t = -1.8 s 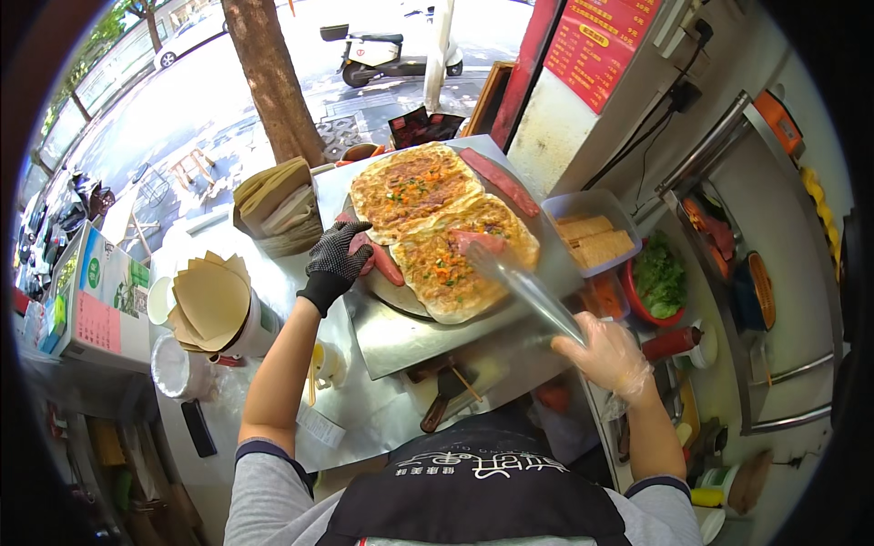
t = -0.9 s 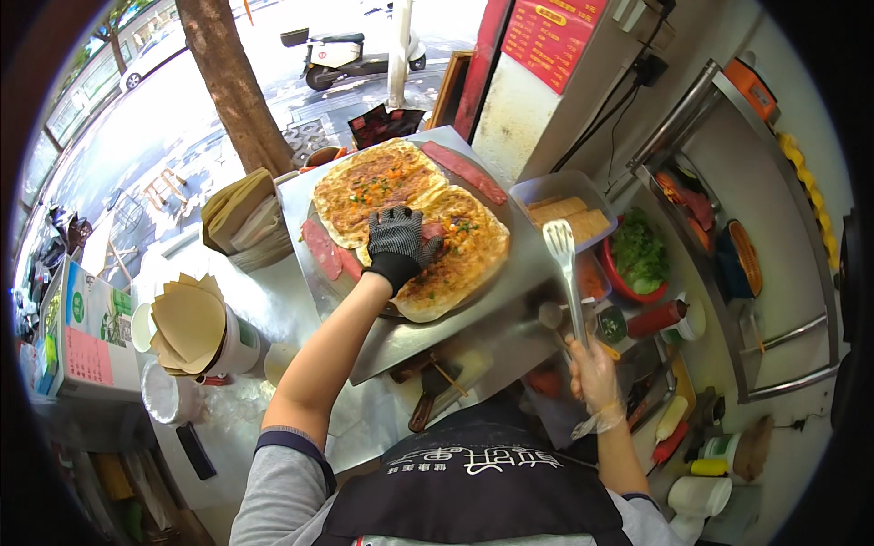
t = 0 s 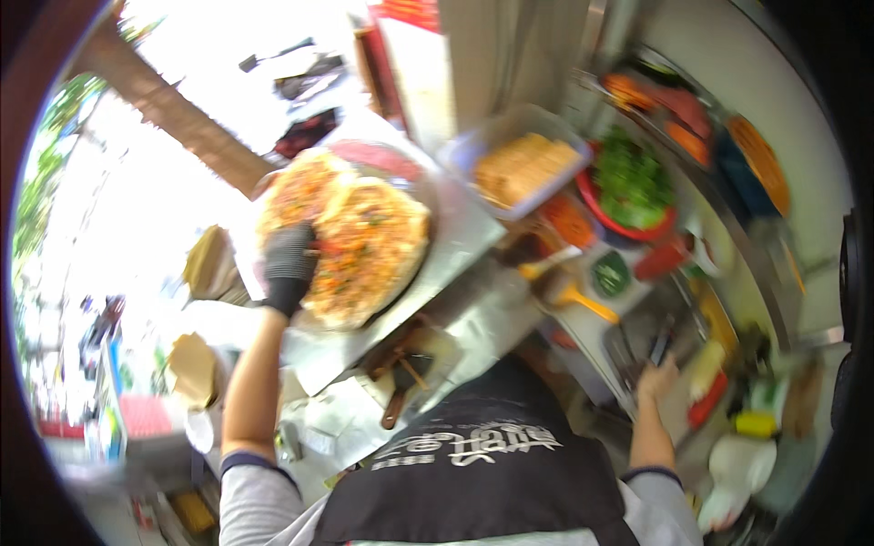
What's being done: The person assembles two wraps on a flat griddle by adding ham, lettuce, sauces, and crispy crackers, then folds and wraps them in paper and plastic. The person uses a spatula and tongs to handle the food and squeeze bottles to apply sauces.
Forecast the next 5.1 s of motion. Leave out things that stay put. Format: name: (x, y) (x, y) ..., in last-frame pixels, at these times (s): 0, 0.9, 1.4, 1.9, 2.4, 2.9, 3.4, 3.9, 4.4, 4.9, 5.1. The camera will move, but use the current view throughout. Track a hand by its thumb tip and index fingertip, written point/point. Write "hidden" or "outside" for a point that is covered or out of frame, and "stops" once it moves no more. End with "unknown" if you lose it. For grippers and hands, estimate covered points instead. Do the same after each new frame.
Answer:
metal tongs: (661, 341) (642, 363) stops
metal spatula with wooden handle: hidden (398, 330) (300, 348) (287, 329) (355, 321) (297, 337) (273, 326) (264, 331) (260, 286) (234, 253) (276, 259)
red sausage: (299, 288) (299, 288) (309, 286) (297, 291) (348, 278) (302, 275) stops
wide pink ham slice: (259, 281) (259, 281) (259, 281) (259, 281) (259, 281) (275, 289) (277, 287) (274, 286) (263, 259) (251, 212) (301, 213)
left hand: (313, 250)/(309, 238) (261, 312)/(254, 294) (283, 289)/(285, 274) (287, 288)/(291, 276) (326, 271)/(341, 263) (268, 283)/(269, 272) (262, 275)/(262, 268) (253, 281)/(258, 270) (256, 277)/(259, 258) (236, 216)/(241, 207) (276, 217)/(280, 207)
right hand: (651, 362)/(670, 352) (440, 376)/(432, 331) (324, 380)/(319, 344) (310, 361)/(304, 327) (379, 371)/(384, 327) (323, 377)/(318, 341) (297, 359)/(300, 338) (283, 361)/(282, 330) (270, 312)/(273, 290) (250, 278)/(252, 245) (294, 288)/(297, 253)

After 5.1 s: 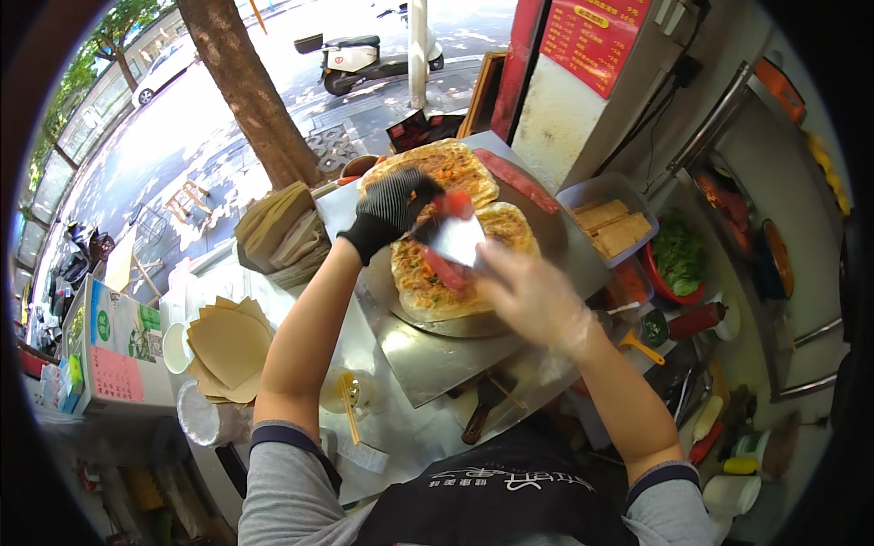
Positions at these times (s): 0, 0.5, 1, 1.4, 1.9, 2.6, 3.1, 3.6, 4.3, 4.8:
metal spatula with wooden handle: (462, 246) (513, 322) (564, 317) (568, 314) (534, 348) (611, 252) (551, 189) (568, 196) (572, 131) (608, 236)
red sausage: (444, 270) (444, 270) (485, 289) (493, 297) (471, 290) (482, 288) stops
wide pink ham slice: (455, 206) (479, 272) (515, 278) (526, 277) (476, 275) (491, 274) stops
long bacon strip: (518, 180) (518, 180) (518, 180) (518, 180) (518, 180) (518, 180) (504, 170) (504, 172) (503, 169) (408, 158)
egg pancake with toppings: (457, 266) (473, 262) (499, 269) stops
left hand: (429, 200)/(437, 192) (411, 295)/(418, 285) (468, 310)/(466, 294) (501, 274)/(500, 264) (455, 252)/(457, 243) (489, 239)/(488, 229) (519, 230)/(515, 220) (508, 207)/(512, 192) (469, 117)/(468, 108) (409, 153)/(411, 149)
right hand: (487, 282)/(485, 247) (538, 364)/(534, 331) (596, 349)/(586, 318) (598, 354)/(588, 319) (566, 384)/(553, 350) (628, 287)/(626, 261) (559, 218)/(553, 200) (582, 229)/(575, 203) (608, 170)/(583, 146) (637, 280)/(629, 255)

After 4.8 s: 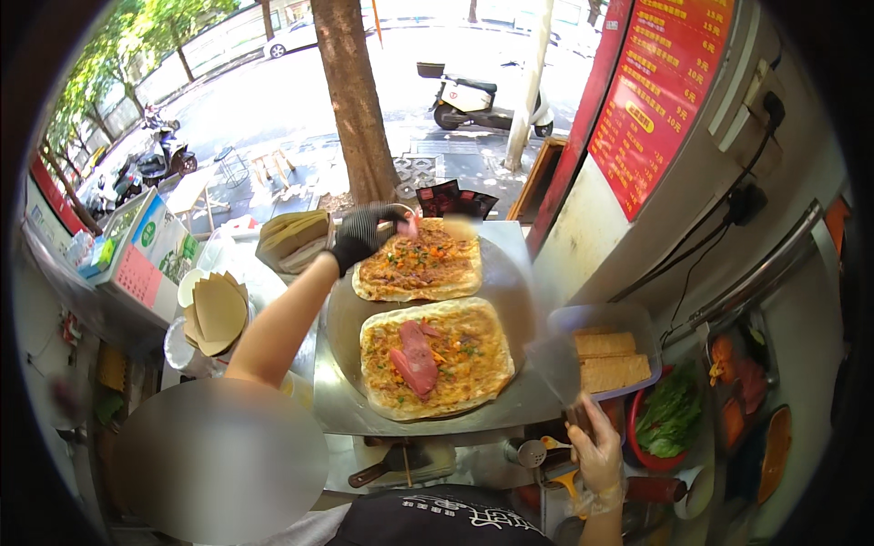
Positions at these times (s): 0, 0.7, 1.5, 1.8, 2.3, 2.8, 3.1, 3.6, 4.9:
metal spatula with wooden handle: (560, 375) (597, 455) (588, 539) (598, 541) (626, 529) hidden hidden hidden hidden
long bacon strip: (408, 227) (411, 197) (395, 254) (383, 253) (388, 257) stops
bunch of large lettuce leaves: hidden hidden hidden hidden hidden hidden hidden (658, 399) (427, 354)
left hand: (401, 224)/(407, 220) (395, 169)/(400, 173) (374, 281)/(382, 277) (358, 267)/(370, 253) (369, 276)/(373, 263) (427, 359)/(442, 334) (477, 388)/(490, 368) (482, 414)/(501, 397) (447, 387)/(468, 370)
right hand: (573, 432)/(583, 402) (582, 495)/(596, 481) outside outside (643, 458)/(657, 453) (638, 414)/(648, 417) (645, 384)/(659, 392) (654, 390)/(658, 396) (450, 325)/(439, 301)

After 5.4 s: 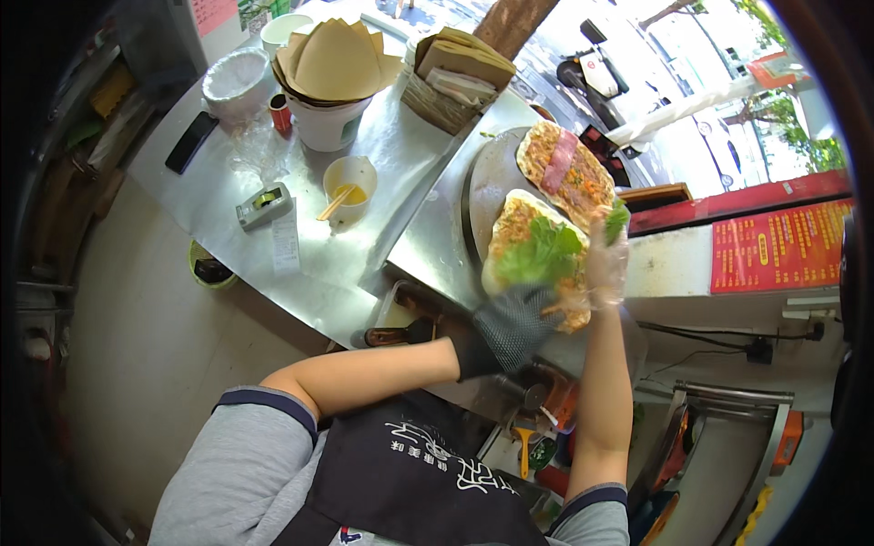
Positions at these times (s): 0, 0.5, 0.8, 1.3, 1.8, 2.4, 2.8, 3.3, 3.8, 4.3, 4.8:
bunch of large lettuce leaves: (541, 257) (566, 241) (550, 242) (563, 232) (563, 234) (545, 254) (550, 266) stops
green lettuce leaf: hidden hidden hidden hidden hidden hidden hidden (591, 432) (567, 400) (552, 359) (442, 344)
left hand: (545, 332)/(557, 313) (547, 277)/(554, 257) (543, 282)/(554, 255) (572, 277)/(570, 268) (576, 286)/(576, 259) (543, 265)/(559, 245) (565, 349)/(589, 339) (574, 444)/(574, 438) (586, 417)/(587, 410) (602, 367)/(593, 346) (489, 351)/(488, 341)
right hand: (598, 219)/(599, 219) (606, 251)/(611, 234) (570, 290)/(559, 269) (578, 285)/(580, 274) (592, 306)/(590, 298) (556, 449)/(563, 446) (582, 438)/(585, 440) (602, 443)/(601, 440) (584, 431)/(593, 420) (621, 431)/(613, 430) (599, 420)/(601, 431)

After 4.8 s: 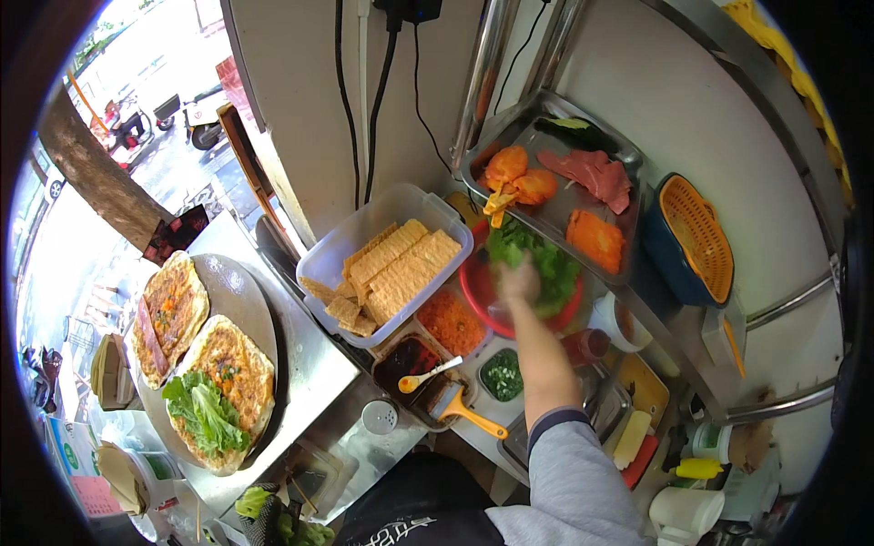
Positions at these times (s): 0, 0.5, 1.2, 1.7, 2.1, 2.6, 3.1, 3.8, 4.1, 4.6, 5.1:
green lettuce leaf: (273, 516) (326, 476) (161, 359) (135, 295) (182, 304) (183, 311) (170, 321) (148, 333) stops
pale green lettuce leaf: (516, 259) (516, 279) (170, 359) (141, 298) (191, 308) (191, 316) (177, 328) (150, 346) stops
small lettuce leaf: hidden hidden hidden hidden hidden hidden hidden hidden (506, 293) (505, 283) (375, 275)
left hand: (270, 499)/(269, 489) (331, 460)/(333, 447) (163, 391)/(167, 368) (141, 312)/(140, 301) (154, 332)/(155, 321) (155, 335)/(156, 312) (155, 336)/(151, 313) (113, 327)/(102, 298) (148, 344)/(135, 306) (138, 408)/(124, 372) (159, 490)/(143, 465)
right hand: (504, 262)/(525, 255) (522, 283)/(520, 274) (140, 390)/(144, 357) (112, 330)/(125, 312) (169, 307)/(175, 299) (157, 292)/(162, 286) (498, 359)/(497, 357) (503, 310)/(511, 303) (498, 280)/(511, 278) (508, 266)/(508, 277) (492, 267)/(502, 275)

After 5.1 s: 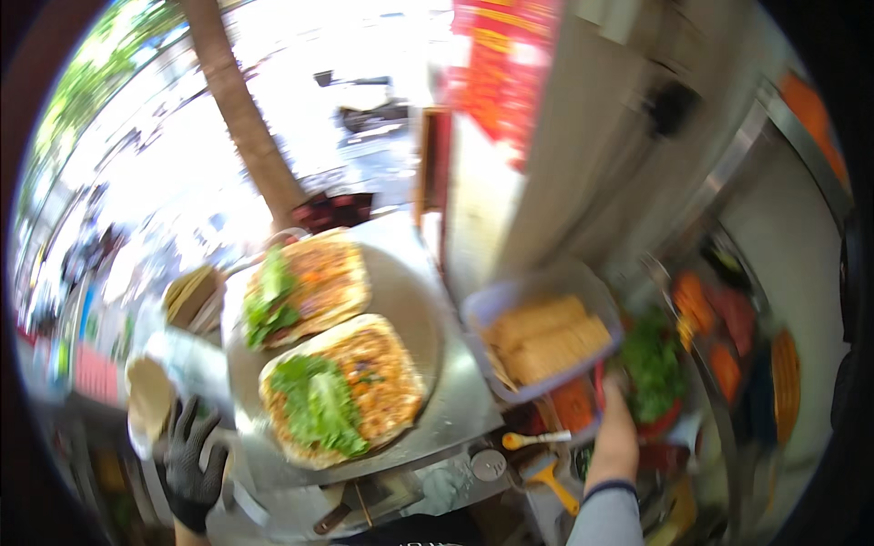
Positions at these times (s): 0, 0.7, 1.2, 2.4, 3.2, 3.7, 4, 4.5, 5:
small lettuce leaf: (534, 339) (337, 253) (300, 275) hidden (306, 262) stops
pale yellow mayonnaise squeeze bottle: hidden hidden hidden (669, 541) outside (222, 418) (249, 396) (250, 329) (238, 315)
red ketchup squeeze bottle: outside outside outside outside outside outside (655, 537) (614, 491) (609, 443)
left hand: (219, 452)/(213, 422) (248, 464)/(238, 433) (222, 473)/(215, 449) outside outside/(568, 516) (263, 445)/(219, 386) (288, 405)/(267, 360) (280, 334)/(260, 303) (259, 317)/(246, 288)
right hand: (610, 355)/(613, 365) (338, 267)/(345, 265) (305, 235)/(333, 236) (643, 536)/(657, 536) (652, 539)/(660, 539) (681, 535)/(677, 522) (675, 533)/(676, 501) (638, 484)/(644, 433) (631, 441)/(631, 393)

